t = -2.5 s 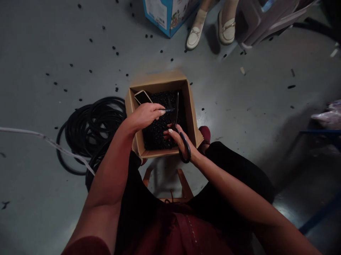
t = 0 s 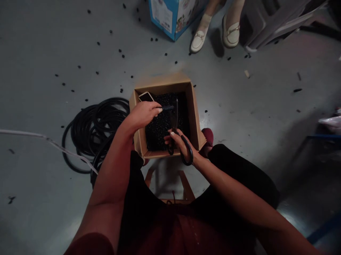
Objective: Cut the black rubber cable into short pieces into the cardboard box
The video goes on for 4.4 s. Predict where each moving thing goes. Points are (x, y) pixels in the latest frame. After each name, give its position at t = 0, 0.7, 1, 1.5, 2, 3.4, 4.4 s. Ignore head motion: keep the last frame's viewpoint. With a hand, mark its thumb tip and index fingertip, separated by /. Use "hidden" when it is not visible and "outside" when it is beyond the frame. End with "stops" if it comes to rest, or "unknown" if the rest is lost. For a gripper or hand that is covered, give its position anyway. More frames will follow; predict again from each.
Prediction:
long black rubber cable: (165, 108) (170, 111) (170, 112) (171, 115) (169, 115) (165, 109) (169, 113)
left hand: (160, 110)/(162, 112) (165, 112)/(166, 118) (166, 114)/(166, 121) (167, 117)/(166, 124) (165, 118)/(165, 121) (160, 112)/(163, 113) (163, 116)/(165, 119)

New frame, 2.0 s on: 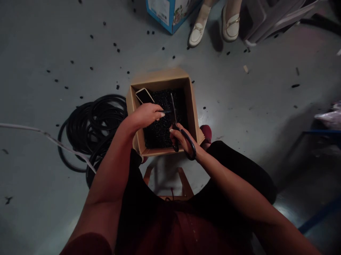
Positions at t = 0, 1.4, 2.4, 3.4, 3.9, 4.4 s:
long black rubber cable: (166, 112) (163, 105) (166, 110) stops
left hand: (162, 115)/(163, 118) (157, 109)/(161, 110) (160, 113)/(162, 116) (162, 112)/(164, 115) (161, 113)/(164, 117) (160, 115)/(162, 119)

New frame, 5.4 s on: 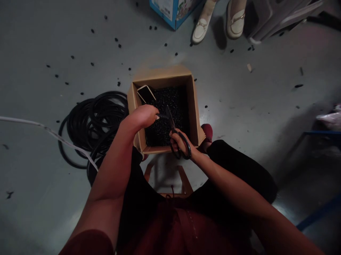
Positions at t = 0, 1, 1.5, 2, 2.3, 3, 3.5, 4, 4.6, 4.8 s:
black-handled scissors: (175, 132) (180, 125) (180, 124) (179, 125) (179, 125) (175, 131) (174, 132) (175, 128) (179, 124) (179, 124)
long black rubber cable: (162, 116) (169, 105) (169, 106) (169, 109) (167, 109) (162, 116) (160, 108) (164, 105) (167, 105) (167, 105)
left hand: (157, 117)/(156, 120) (163, 108)/(165, 113) (164, 110)/(166, 114) (164, 113)/(164, 117) (162, 113)/(163, 115) (157, 117)/(155, 120) (154, 109)/(154, 111) (158, 107)/(161, 110) (161, 107)/(164, 110) (162, 107)/(164, 111)
right hand: (168, 134)/(172, 134) (171, 128)/(171, 125) (172, 127)/(172, 125) (172, 125)/(171, 127) (172, 127)/(173, 128) (169, 134)/(171, 134) (168, 131)/(170, 134) (168, 130)/(168, 128) (172, 126)/(170, 124) (172, 125)/(170, 124)

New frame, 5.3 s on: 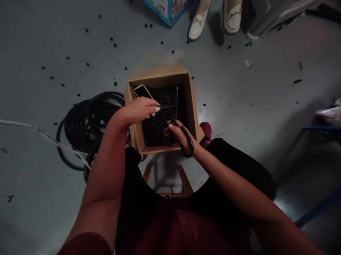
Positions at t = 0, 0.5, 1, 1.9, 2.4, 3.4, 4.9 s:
black-handled scissors: (176, 124) (176, 124) (173, 128) (173, 129) (173, 128) (174, 127) (171, 133)
long black rubber cable: (163, 107) (163, 108) (161, 113) (162, 106) (164, 105) (165, 109) (162, 119)
left hand: (158, 109)/(159, 113) (157, 111)/(158, 115) (156, 115)/(155, 119) (156, 108)/(159, 112) (158, 108)/(160, 112) (159, 111)/(160, 115) (158, 119)/(155, 122)
right hand: (168, 125)/(167, 123) (170, 128)/(170, 127) (167, 133)/(169, 133) (166, 133)/(166, 129) (166, 131)/(166, 127) (166, 130)/(166, 126) (166, 139)/(165, 136)

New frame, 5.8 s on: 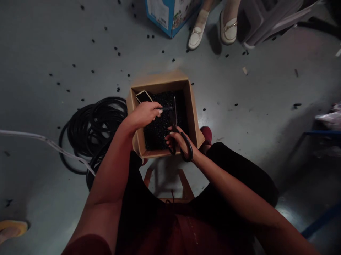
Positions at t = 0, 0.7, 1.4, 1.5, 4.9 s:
long black rubber cable: (165, 108) (167, 111) (167, 114) (167, 114) (154, 213)
left hand: (160, 111)/(163, 112) (162, 114)/(165, 118) (162, 116)/(163, 120) (161, 116)/(163, 120) (148, 219)/(143, 196)

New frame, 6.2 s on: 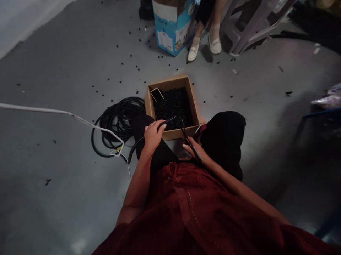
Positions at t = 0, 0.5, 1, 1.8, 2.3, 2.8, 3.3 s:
black-handled scissors: (187, 140) (183, 137) (182, 135) (182, 134) (181, 132) (182, 133) (180, 135)
left hand: (163, 125)/(165, 121) (167, 126)/(170, 124) (169, 127)/(172, 125) (169, 127)/(171, 125) (169, 126)/(170, 123) stops
right hand: (182, 146)/(182, 139) (179, 143)/(177, 137) (176, 141)/(175, 135) (177, 140)/(175, 133) (177, 136)/(176, 134) (177, 136)/(177, 135) (176, 139)/(176, 138)

